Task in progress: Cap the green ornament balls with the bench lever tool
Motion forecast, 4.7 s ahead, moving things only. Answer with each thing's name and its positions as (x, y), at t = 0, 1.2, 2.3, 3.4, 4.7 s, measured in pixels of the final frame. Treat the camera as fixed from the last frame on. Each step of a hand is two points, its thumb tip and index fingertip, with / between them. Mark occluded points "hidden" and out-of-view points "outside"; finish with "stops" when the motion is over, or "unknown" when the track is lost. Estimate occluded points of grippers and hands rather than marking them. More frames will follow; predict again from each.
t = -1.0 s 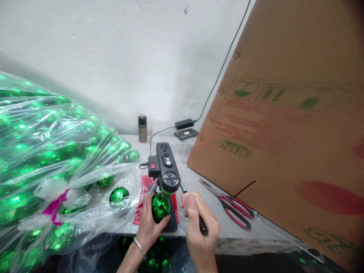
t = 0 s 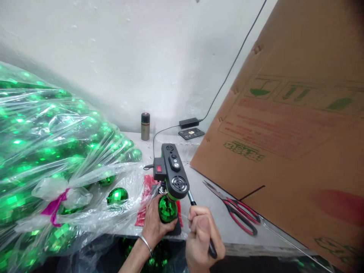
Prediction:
green faceted ornament ball: (118, 198) (118, 198) (118, 198) (132, 198) (164, 208)
left hand: (171, 217)/(162, 195) (171, 216)/(163, 195) (174, 219)/(163, 193) (126, 193)/(129, 186) (168, 217)/(159, 195)
right hand: (199, 217)/(189, 234) (200, 217)/(190, 236) (202, 203)/(195, 230) (201, 207)/(194, 230) (202, 208)/(192, 228)

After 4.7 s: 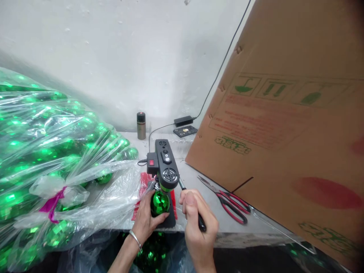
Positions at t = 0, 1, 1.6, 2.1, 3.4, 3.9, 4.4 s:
right hand: (189, 196)/(180, 214) (188, 205)/(180, 221) (189, 206)/(182, 223) (192, 204)/(181, 223) (190, 191)/(183, 213) (185, 199)/(181, 217) (185, 200)/(181, 218)

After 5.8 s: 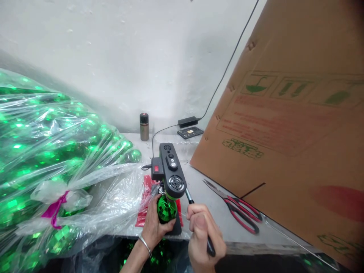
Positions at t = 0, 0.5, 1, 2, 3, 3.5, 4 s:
black-grip lever of bench press tool: (201, 227) (202, 227) (202, 227) (202, 228) (202, 228) (202, 228) (194, 230)
right hand: (197, 214)/(188, 232) (196, 215)/(187, 233) (196, 215)/(187, 232) (196, 218)/(188, 233) (196, 217)/(187, 233) (196, 218)/(187, 233) (195, 222)/(185, 238)

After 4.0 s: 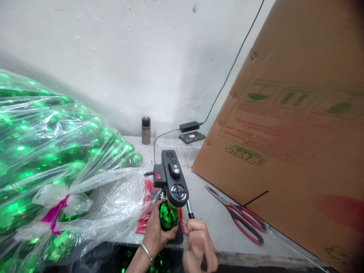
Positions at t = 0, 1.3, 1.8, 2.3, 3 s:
green faceted ornament ball: (136, 159) (136, 159) (136, 158) (134, 183) (136, 198)
black-grip lever of bench press tool: (197, 240) hidden hidden (199, 228) (200, 225)
left hand: (173, 225)/(163, 201) (133, 204)/(140, 201) (147, 158)/(142, 154) (137, 188)/(137, 178) (141, 199)/(135, 188)

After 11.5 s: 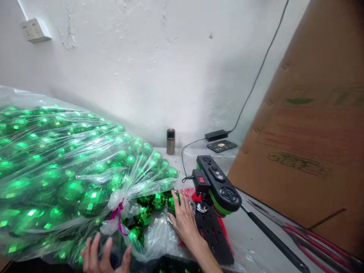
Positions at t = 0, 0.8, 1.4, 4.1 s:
green faceted ornament ball: (174, 202) (175, 206) (175, 207) (201, 230)
clear plastic bag of green ornaments: (77, 178) (101, 172) (100, 171) (129, 181)
left hand: (117, 235)/(99, 226) (55, 272)/(71, 248) (55, 271)/(77, 240) (213, 240)/(193, 214)

